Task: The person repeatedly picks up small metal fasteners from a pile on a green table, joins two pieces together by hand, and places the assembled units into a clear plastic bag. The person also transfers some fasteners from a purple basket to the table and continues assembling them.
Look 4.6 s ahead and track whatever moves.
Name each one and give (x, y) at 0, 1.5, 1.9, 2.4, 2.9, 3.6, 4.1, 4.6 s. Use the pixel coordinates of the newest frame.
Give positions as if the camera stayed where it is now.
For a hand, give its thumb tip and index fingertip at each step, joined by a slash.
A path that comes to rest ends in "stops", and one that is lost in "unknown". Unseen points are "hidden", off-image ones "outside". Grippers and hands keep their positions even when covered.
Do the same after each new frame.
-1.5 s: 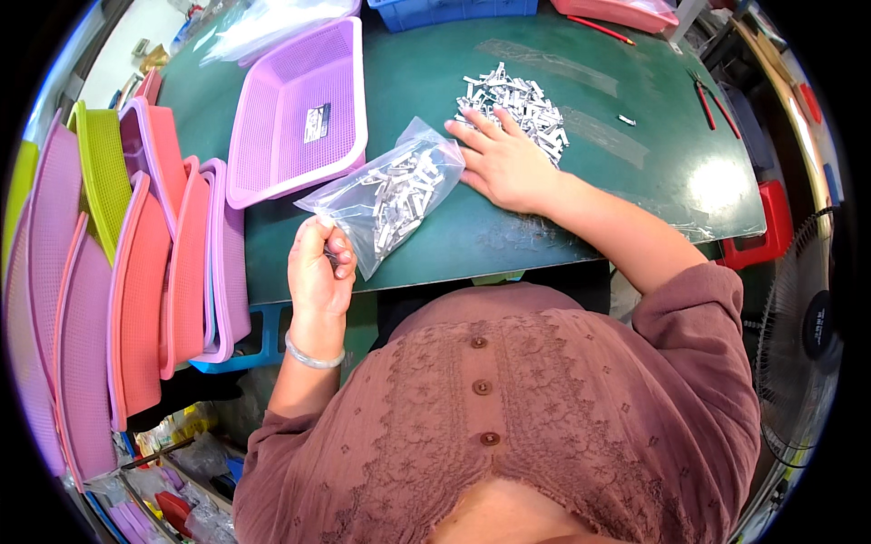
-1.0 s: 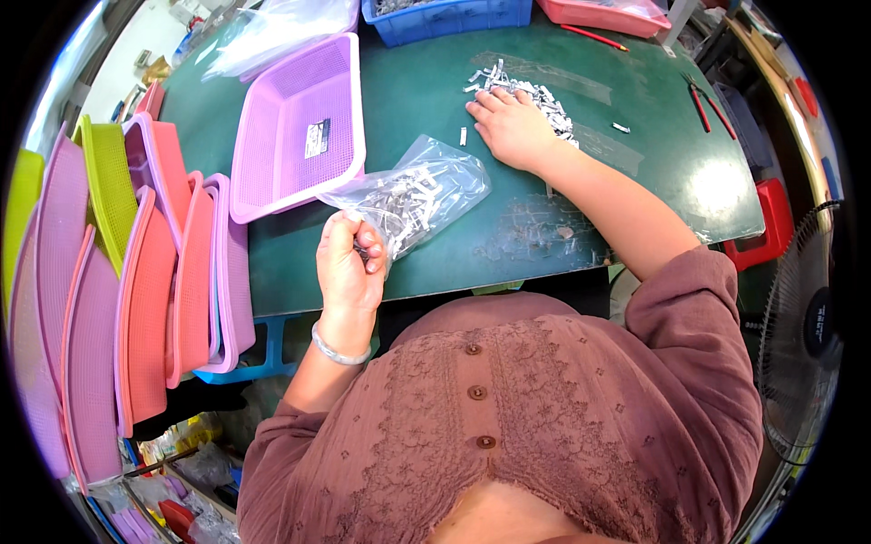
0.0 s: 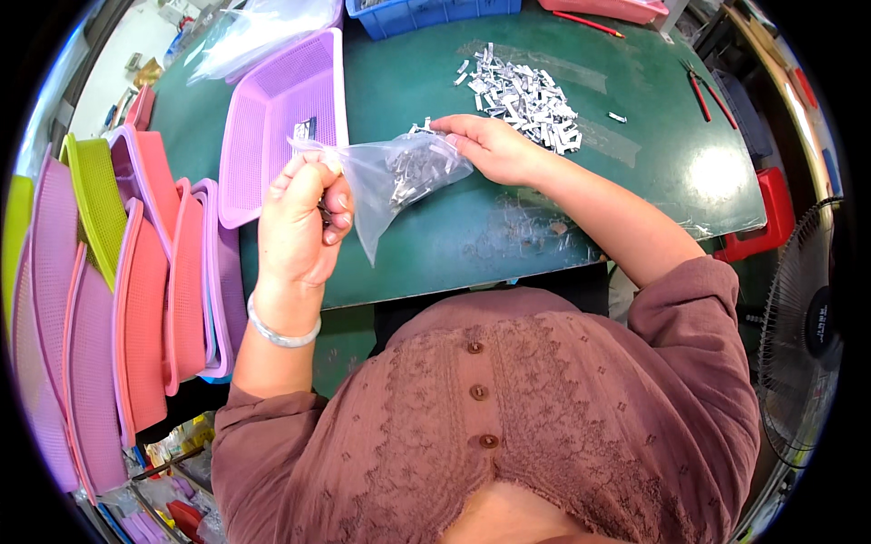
clear plastic bag: (395, 177) (345, 100) (303, 94) (273, 106) (274, 141) (246, 152) (294, 119) (294, 119)
left hand: (329, 162)/(329, 175) outside/(340, 20) (268, 69)/(276, 74) (261, 73)/(279, 74) (233, 121)/(243, 134) (211, 123)/(201, 109) (418, 163)/(412, 130) (412, 148)/(419, 140)
right hand: (453, 140)/(435, 124) (280, 83)/(283, 74) (277, 66)/(286, 83) (243, 91)/(260, 103) (401, 96)/(390, 87) (447, 139)/(423, 116) (445, 127)/(435, 107) (445, 127)/(435, 114)

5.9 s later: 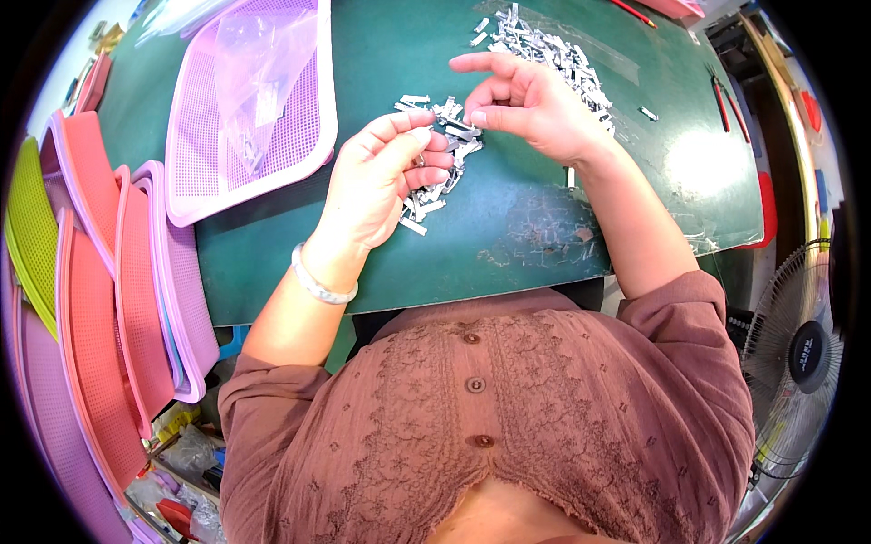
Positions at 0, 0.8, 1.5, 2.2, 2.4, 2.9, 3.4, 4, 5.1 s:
left hand: (420, 130)/(434, 119) (414, 142)/(429, 130) (412, 133)/(428, 136) (421, 128)/(427, 125) (415, 128)/(418, 131) (411, 133)/(422, 130) (415, 131)/(424, 125) (413, 127)/(419, 130) (415, 131)/(425, 124)
right hand: (475, 117)/(455, 72) (476, 120)/(449, 90) (472, 91)/(440, 61) (459, 115)/(435, 74) (450, 113)/(429, 77) (466, 107)/(436, 79) (464, 116)/(443, 71) (473, 114)/(448, 79) (463, 107)/(446, 68)

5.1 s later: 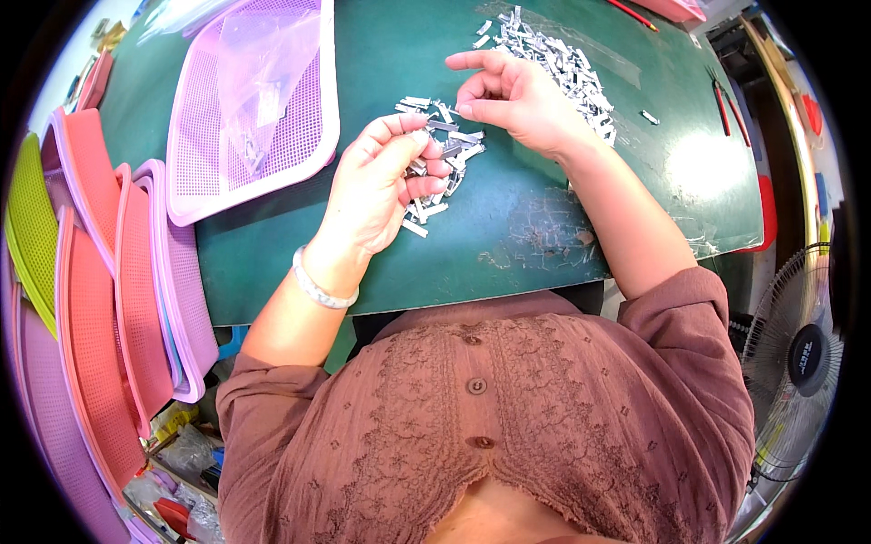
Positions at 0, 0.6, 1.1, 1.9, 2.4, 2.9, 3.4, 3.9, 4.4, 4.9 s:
left hand: (416, 133)/(426, 126) (412, 128)/(421, 131) (407, 140)/(422, 132) (409, 132)/(426, 130) (408, 130)/(425, 134) (409, 137)/(424, 135) (400, 125)/(413, 125) (409, 150)/(423, 132) (397, 127)/(409, 131) (422, 153)/(434, 149)
right hand: (465, 109)/(448, 70) (466, 122)/(441, 87) (463, 122)/(438, 85) (464, 122)/(435, 84) (451, 98)/(424, 63) (427, 97)/(397, 70) (433, 117)/(406, 82) (425, 97)/(393, 74) (429, 135)/(381, 94) (418, 100)/(390, 75)

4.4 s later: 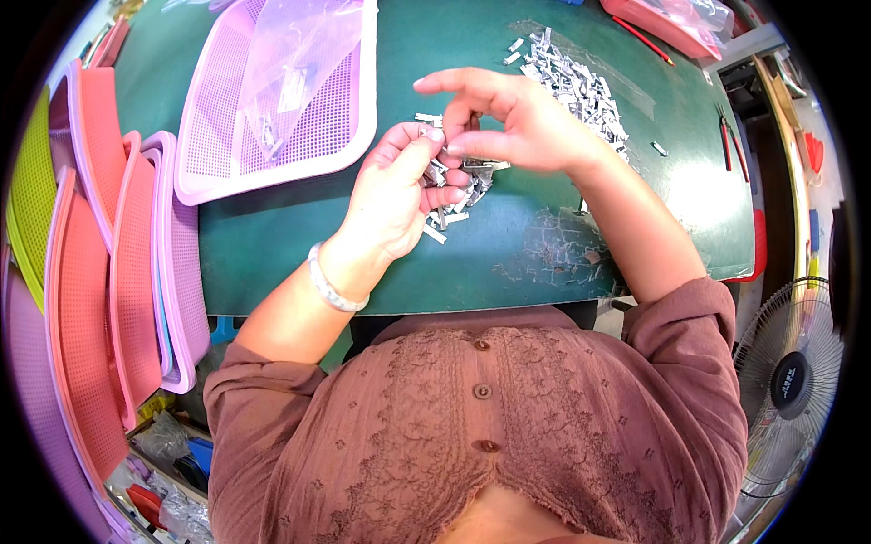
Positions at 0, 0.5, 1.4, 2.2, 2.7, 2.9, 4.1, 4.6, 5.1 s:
handful of metal fasteners: (435, 171) (447, 187) (446, 185) (437, 174) (431, 167) (428, 164) (436, 171) (431, 165) (423, 168)
left hand: (428, 132)/(438, 137) (450, 160)/(462, 158) (454, 155)/(458, 157) (438, 138)/(448, 134) (428, 126)/(440, 134) (424, 132)/(435, 136) (452, 140)/(458, 133) (430, 135)/(435, 136) (426, 139)/(429, 133)
right hand: (460, 144)/(420, 97) (445, 108)/(420, 79) (461, 91)/(433, 60) (457, 101)/(437, 65) (480, 126)/(450, 89) (479, 127)/(449, 94) (479, 134)/(455, 106) (479, 145)/(458, 111) (486, 168)/(451, 134)

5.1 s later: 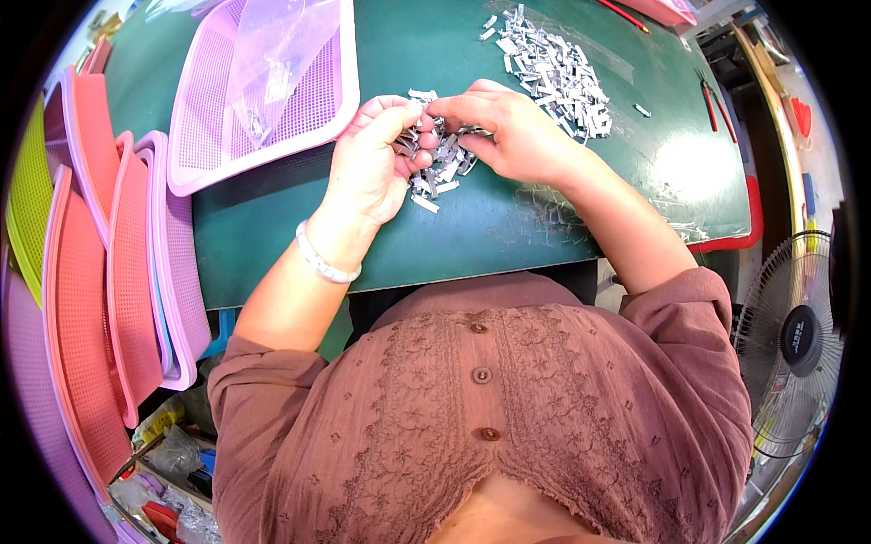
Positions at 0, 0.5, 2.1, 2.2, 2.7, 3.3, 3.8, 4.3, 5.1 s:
handful of metal fasteners: (408, 140) (417, 157) (421, 162) (422, 162) (420, 162) (423, 163) (421, 161) (420, 162) (422, 171)
left hand: (408, 112)/(411, 107) (436, 126)/(443, 120) (438, 128)/(451, 128) (438, 128)/(451, 128) (437, 126)/(449, 126) (444, 125)/(444, 135) (438, 120)/(443, 131) (438, 121)/(441, 129) (444, 133)/(451, 131)
right hand: (470, 137)/(433, 106) (480, 131)/(446, 73) (489, 136)/(461, 99) (485, 133)/(458, 102) (482, 130)/(447, 90) (479, 138)/(451, 85) (486, 133)/(464, 90) (477, 133)/(466, 88) (477, 152)/(475, 88)

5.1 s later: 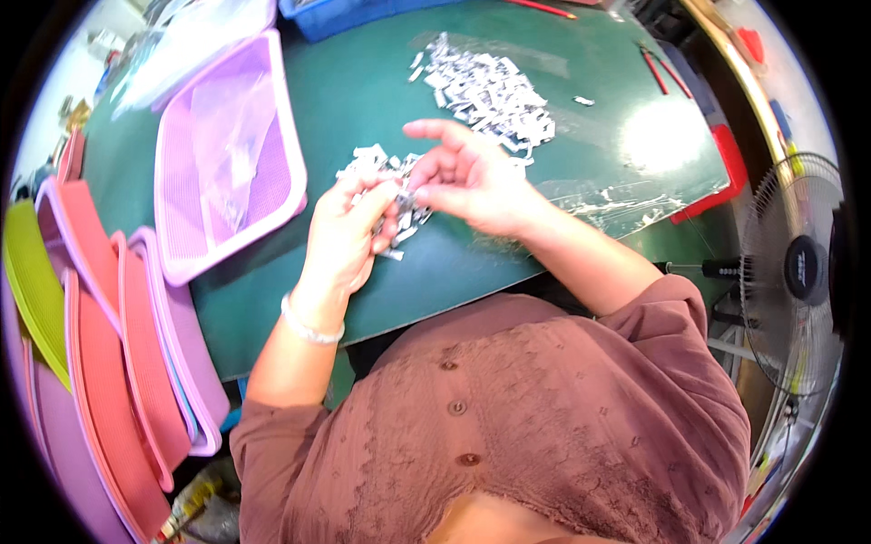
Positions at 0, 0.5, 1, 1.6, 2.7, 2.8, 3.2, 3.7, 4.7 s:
handful of metal fasteners: (378, 224) (369, 224) (359, 217) (346, 206) (380, 227) (378, 226) (375, 218) (364, 213) (380, 221)
single metal fastener: (406, 192) (519, 102) (570, 69) (563, 72) stops
left hand: (389, 185)/(396, 180) (376, 183)/(390, 181) (364, 180)/(381, 177) (343, 169)/(363, 166) (394, 184)/(401, 189) (391, 184)/(400, 188) (389, 185)/(398, 180) (362, 175)/(380, 174) (394, 187)/(403, 181)
right hand: (421, 195)/(407, 135) (539, 76)/(538, 50) (583, 70)/(573, 50) (496, 152)/(471, 129) (436, 186)/(407, 143) (433, 188)/(404, 143) (450, 202)/(422, 162) (450, 195)/(428, 149) (458, 207)/(430, 184)

